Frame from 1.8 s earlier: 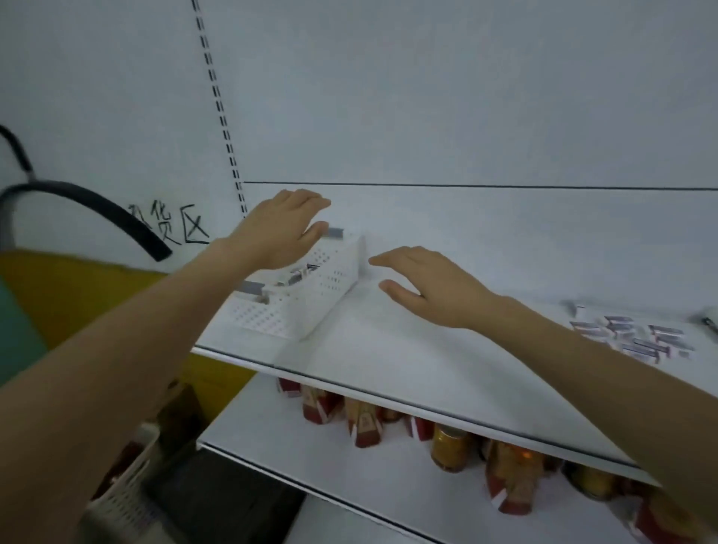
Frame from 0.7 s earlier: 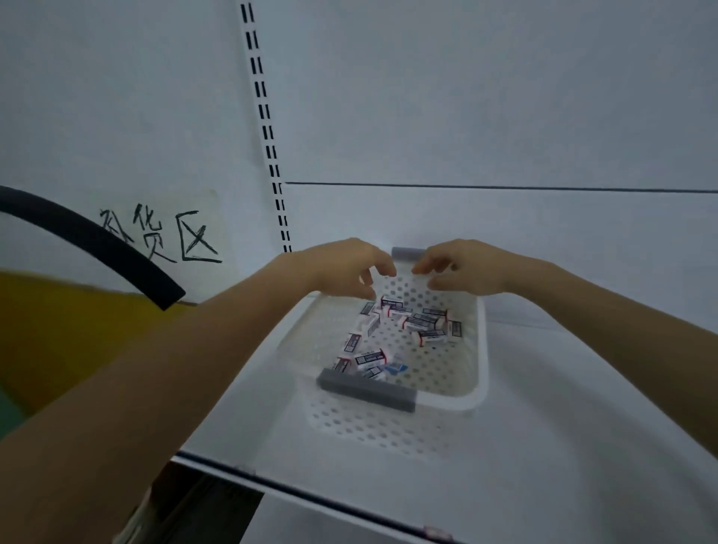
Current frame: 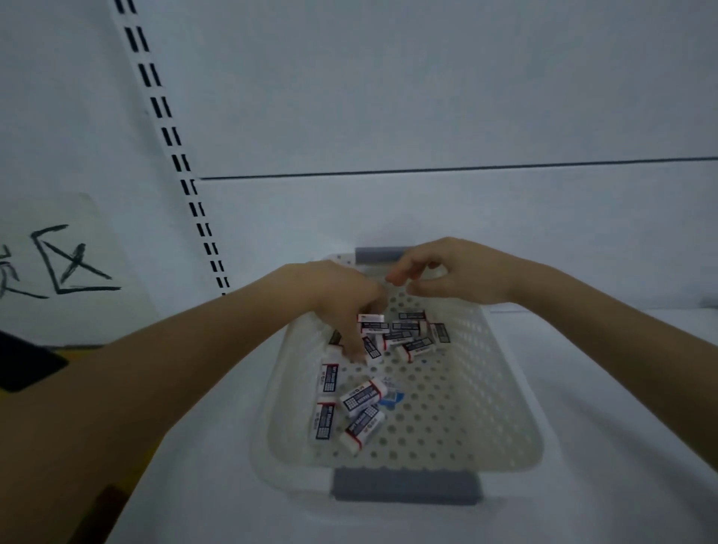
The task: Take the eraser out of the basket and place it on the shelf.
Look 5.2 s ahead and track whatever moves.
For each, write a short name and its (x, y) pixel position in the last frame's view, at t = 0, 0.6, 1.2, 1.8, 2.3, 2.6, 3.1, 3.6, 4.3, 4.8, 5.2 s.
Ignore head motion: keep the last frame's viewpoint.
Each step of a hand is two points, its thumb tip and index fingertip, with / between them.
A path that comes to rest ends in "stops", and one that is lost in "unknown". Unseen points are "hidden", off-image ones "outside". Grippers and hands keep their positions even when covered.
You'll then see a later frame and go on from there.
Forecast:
bunch of white sleeved erasers: (372, 329) (372, 331) (342, 281) (344, 280) (329, 243) (424, 210) outside outside outside hidden hidden
bunch of white sleeved erasers: (408, 335) (408, 335) (408, 335) (407, 340) (398, 322) (526, 274) outside outside outside outside outside
left hand: (369, 358)/(381, 310) (376, 355)/(391, 327) (355, 303)/(364, 270) (364, 303)/(369, 270) (365, 272)/(366, 235) (450, 244)/(442, 199) outside outside outside outside outside
right hand: (406, 286)/(383, 281) (408, 288)/(388, 283) (415, 337)/(390, 306) (412, 371)/(381, 336) (401, 356)/(382, 315) (522, 321)/(492, 268) outside outside outside outside outside

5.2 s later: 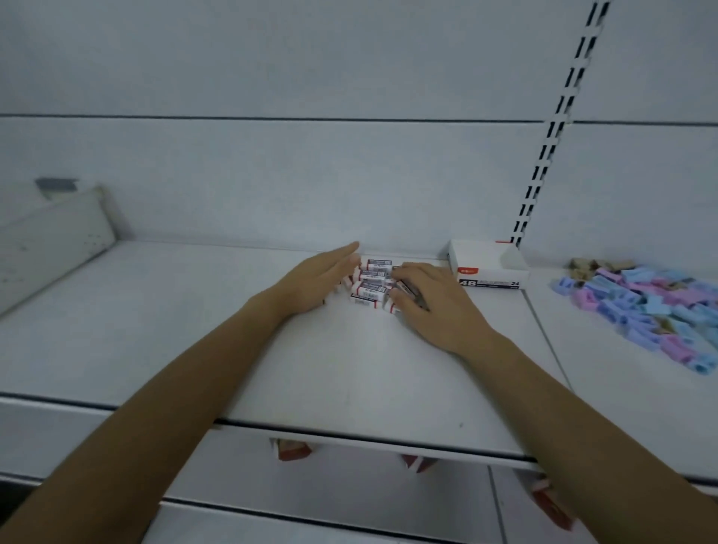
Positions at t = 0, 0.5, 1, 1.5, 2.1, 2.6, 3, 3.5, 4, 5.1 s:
bunch of white sleeved erasers: outside outside outside outside outside (11, 263) (19, 254) (26, 253) (25, 251) (39, 250)
left hand: (355, 254)/(359, 241) (188, 181)/(202, 161) outside outside outside/(37, 232) outside/(59, 231) outside/(63, 236) outside/(49, 248) outside/(45, 244) (23, 254)/(55, 247)
right hand: (389, 290)/(389, 273) (244, 274)/(257, 254) outside outside (0, 206)/(22, 214) (16, 198)/(32, 206) (19, 200)/(30, 207) (21, 202)/(31, 208) stops

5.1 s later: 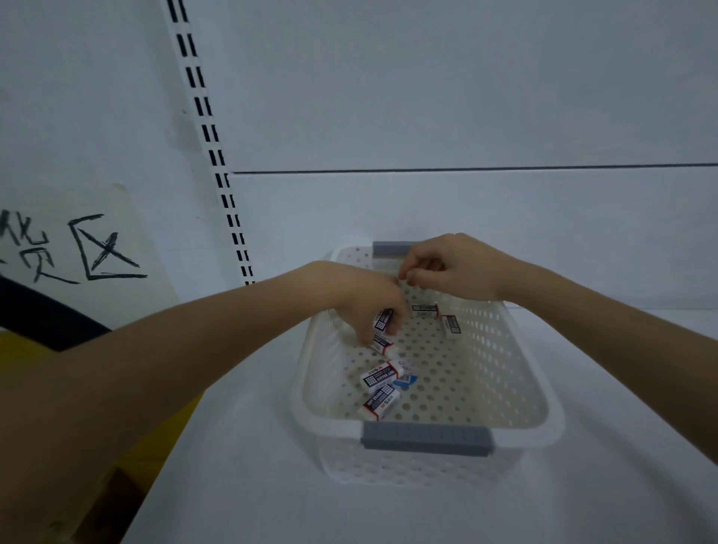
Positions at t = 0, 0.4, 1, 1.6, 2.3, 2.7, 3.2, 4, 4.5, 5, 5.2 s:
bunch of white sleeved erasers: (383, 331) (386, 327) (372, 270) (370, 230) outside outside outside hidden hidden hidden hidden
pair of white sleeved erasers: (381, 388) (381, 388) (383, 385) (421, 303) outside outside outside hidden hidden hidden hidden
left hand: (378, 339)/(397, 325) (377, 338)/(389, 330) (366, 289)/(379, 276) (368, 254)/(377, 239) outside outside outside outside outside (623, 243)/(573, 189) (445, 265)/(414, 217)
right hand: (405, 272)/(395, 277) (415, 266)/(404, 273) (385, 412)/(359, 384) (416, 324)/(398, 308) outside outside outside outside outside outside/(657, 295) (597, 349)/(533, 282)

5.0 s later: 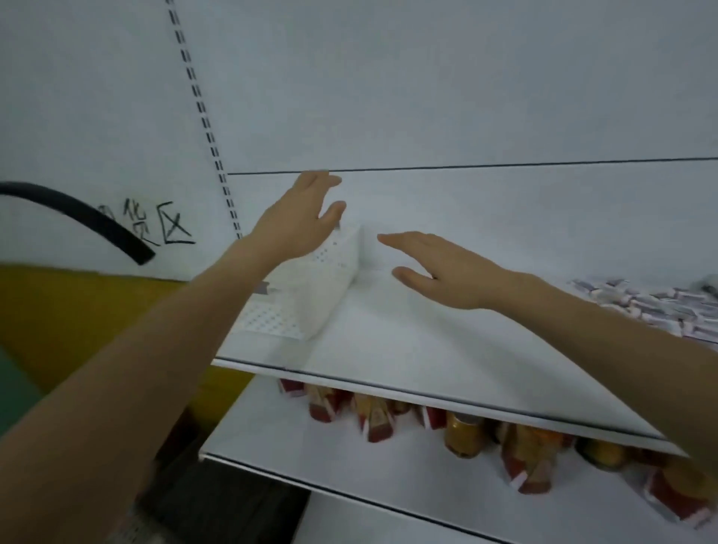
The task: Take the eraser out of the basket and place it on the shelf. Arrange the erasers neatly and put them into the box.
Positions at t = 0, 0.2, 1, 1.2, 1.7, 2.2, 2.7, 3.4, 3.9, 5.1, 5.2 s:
white eraser with navy label: (333, 265) (333, 265) (333, 265) (332, 268) (304, 251) (310, 198) (433, 211) (624, 285) hidden hidden hidden
white eraser with navy label: hidden hidden (345, 274) (345, 274) (343, 275) (332, 214) (483, 252) (708, 333) hidden hidden hidden
white eraser with navy label: hidden hidden hidden hidden hidden hidden hidden hidden hidden (636, 276) (651, 265)
white eraser with navy label: hidden hidden hidden hidden hidden hidden hidden hidden hidden (687, 291) (700, 279)
left hand: (341, 200)/(338, 175) (261, 210)/(263, 190) (315, 258)/(337, 257) (326, 268)/(331, 270) (296, 251)/(302, 247) (300, 198)/(314, 198) (421, 220)/(449, 209) (655, 293)/(629, 278) (641, 296)/(627, 278) (641, 277)/(609, 277) (644, 270)/(621, 274)
right hand: (392, 267)/(377, 232) (322, 252)/(312, 222) (331, 232)/(328, 232) (335, 239)/(344, 243) (339, 284)/(346, 268) (322, 228)/(318, 213) (456, 265)/(474, 257) (708, 334)/(692, 314) (630, 307)/(629, 280) (673, 297)/(659, 273) (688, 286)/(673, 266)

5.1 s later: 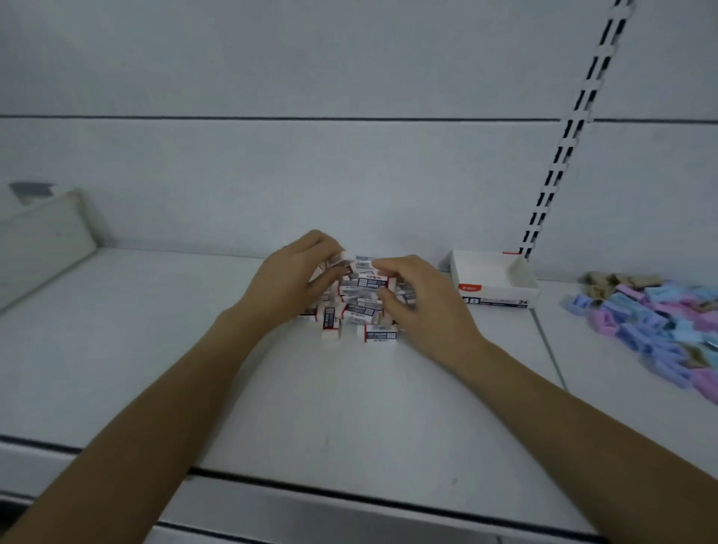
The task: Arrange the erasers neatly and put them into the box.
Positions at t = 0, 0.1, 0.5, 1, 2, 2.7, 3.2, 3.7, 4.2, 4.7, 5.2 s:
white eraser with navy label: (334, 265) (339, 253) (421, 217) (479, 237) (478, 271) (476, 268) stops
white eraser with navy label: (375, 283) (379, 271) (472, 220) (511, 251) (502, 274) (500, 270) (503, 270) stops
white eraser with navy label: hidden hidden hidden hidden hidden hidden (418, 278) (418, 278) (421, 264) (464, 234) (462, 239)
white eraser with navy label: hidden hidden hidden hidden hidden hidden hidden hidden (446, 295) (521, 249) (501, 279)
left hand: (349, 264)/(337, 261) (345, 257)/(338, 259) (412, 211)/(424, 205) (477, 241)/(484, 229) (488, 259)/(466, 277) (494, 271)/(474, 271) (396, 243)/(397, 235) (389, 275)/(395, 274) (418, 272)/(414, 257) (467, 243)/(464, 228) (470, 243)/(461, 236)
right hand: (378, 286)/(370, 259) (384, 276)/(377, 251) (479, 221)/(470, 211) (514, 257)/(504, 233) (511, 263)/(500, 274) (502, 272)/(484, 275) (462, 284)/(450, 274) (429, 333)/(416, 326) (445, 300)/(434, 290) (527, 249)/(517, 230) (504, 268)/(503, 277)

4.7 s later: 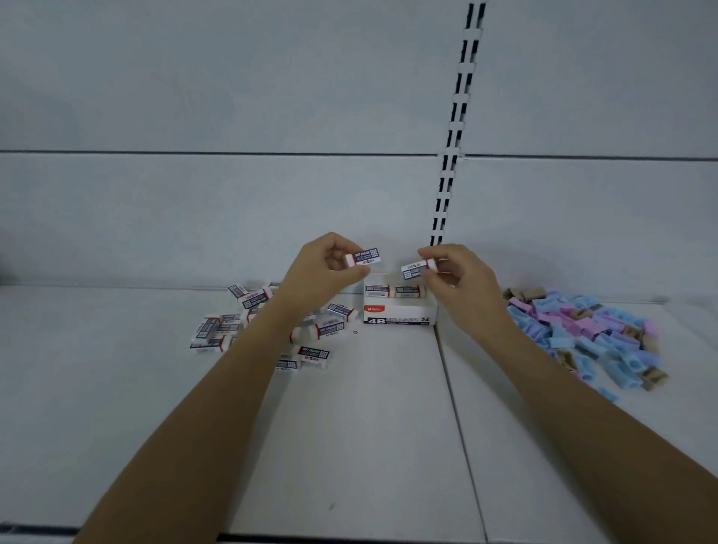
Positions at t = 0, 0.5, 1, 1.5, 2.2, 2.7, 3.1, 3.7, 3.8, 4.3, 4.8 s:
white eraser with navy label: (363, 258) (365, 262) (384, 281) (377, 290) (384, 292) (378, 291) hidden hidden hidden hidden hidden
white eraser with navy label: (417, 269) (408, 298) (405, 296) (405, 293) (405, 294) (408, 298) hidden hidden hidden hidden hidden
white eraser with navy label: hidden hidden hidden hidden hidden (336, 299) (335, 301) (377, 294) stops
white eraser with navy label: (329, 329) (329, 329) (329, 329) (329, 329) (328, 329) (328, 329) (370, 317) (406, 296) stops
left hand: (369, 266)/(364, 252) (373, 266)/(362, 260) (387, 286)/(390, 267) (385, 291)/(390, 295) (388, 288)/(388, 293) (327, 297)/(337, 289) (334, 309)/(335, 295) (383, 288)/(386, 294) (380, 291)/(386, 295) (389, 294)/(376, 315) (385, 305)/(387, 299)
right hand: (425, 269)/(416, 252) (411, 287)/(413, 295) (409, 282)/(410, 295) (410, 283)/(414, 298) (406, 284)/(411, 300) (339, 336)/(327, 323) (367, 322)/(354, 306) (414, 293)/(410, 292) (414, 291)/(409, 291) (411, 291)/(418, 306) (409, 288)/(417, 310)

